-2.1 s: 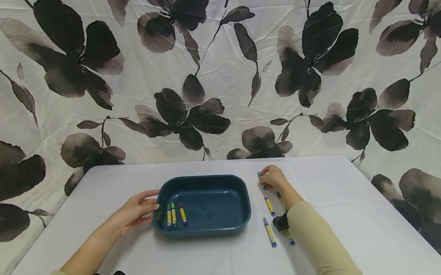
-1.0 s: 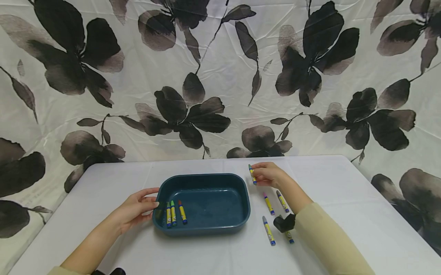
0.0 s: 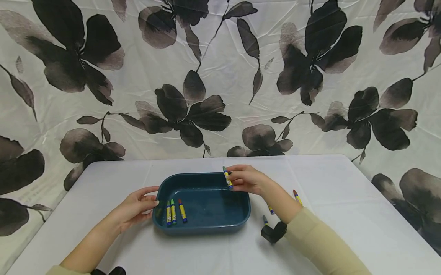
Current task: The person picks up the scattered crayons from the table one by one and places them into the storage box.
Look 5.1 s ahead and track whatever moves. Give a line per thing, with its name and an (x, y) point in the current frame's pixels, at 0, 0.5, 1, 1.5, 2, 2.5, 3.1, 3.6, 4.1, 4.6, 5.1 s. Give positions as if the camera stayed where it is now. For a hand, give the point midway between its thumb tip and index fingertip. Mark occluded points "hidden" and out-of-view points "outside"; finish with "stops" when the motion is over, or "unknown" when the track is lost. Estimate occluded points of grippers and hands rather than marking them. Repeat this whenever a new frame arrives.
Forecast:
teal crayon with yellow wrapper: (227, 178) (217, 186) (205, 199) (196, 205) (194, 205) (192, 208) stops
right hand: (220, 173) (208, 181) (197, 194) (188, 200) (186, 200) (189, 194) (201, 183) (210, 177) (221, 175) (231, 174) (242, 174)

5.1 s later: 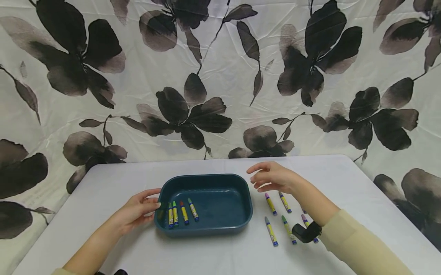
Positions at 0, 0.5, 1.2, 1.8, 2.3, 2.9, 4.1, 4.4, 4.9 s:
red-brown crayon with yellow wrapper: (303, 207) (303, 207) (303, 207) (303, 207) (303, 207) (300, 202) (284, 193) (278, 189) (259, 182)
right hand: (243, 176) (260, 178) (281, 181) (291, 190) (294, 197) (289, 198) (273, 189) (267, 184) (249, 177)

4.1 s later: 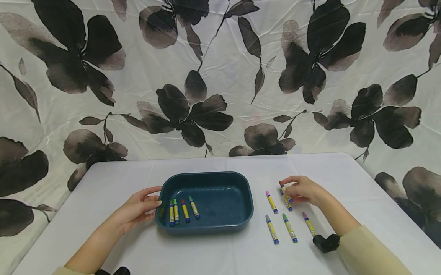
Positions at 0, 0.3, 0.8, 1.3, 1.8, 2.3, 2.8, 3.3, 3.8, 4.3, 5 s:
red-brown crayon with yellow wrapper: (285, 192) (279, 187) (261, 180) (239, 180) (221, 187) (208, 200) (202, 203) (200, 204) stops
right hand: (274, 187) (268, 182) (250, 175) (227, 175) (211, 182) (198, 194) (193, 198) (191, 200) (191, 200) (191, 198) (200, 184)

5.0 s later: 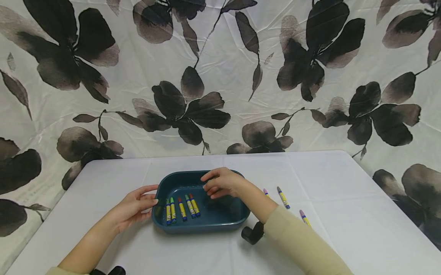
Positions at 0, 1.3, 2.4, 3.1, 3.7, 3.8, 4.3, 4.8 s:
right hand: (197, 183) (232, 172) (268, 178) (278, 191) (273, 195) (273, 195) (273, 194) (270, 191)

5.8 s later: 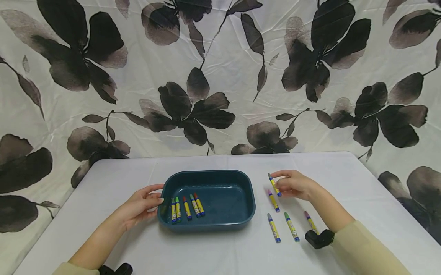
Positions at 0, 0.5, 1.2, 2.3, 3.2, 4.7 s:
gray crayon with yellow wrapper: (274, 185) (267, 180) (248, 178) (210, 196) (205, 201) (203, 204)
right hand: (265, 180) (258, 175) (240, 174) (202, 192) (197, 197) (232, 173)

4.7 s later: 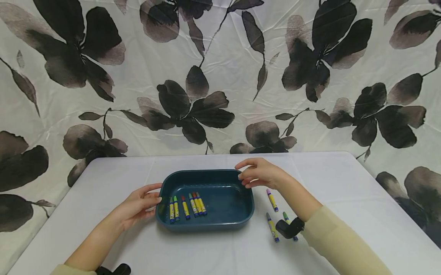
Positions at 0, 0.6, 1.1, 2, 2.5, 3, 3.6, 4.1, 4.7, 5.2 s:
pink crayon with yellow wrapper: (272, 200) (272, 200) (272, 200) (272, 200) (272, 200) (272, 201) (272, 199) (266, 189) (256, 178) (241, 180)
right hand: (232, 172) (246, 176) (252, 180) (264, 189) (265, 194) (262, 196) (260, 194) (256, 183) (247, 173) (232, 175)

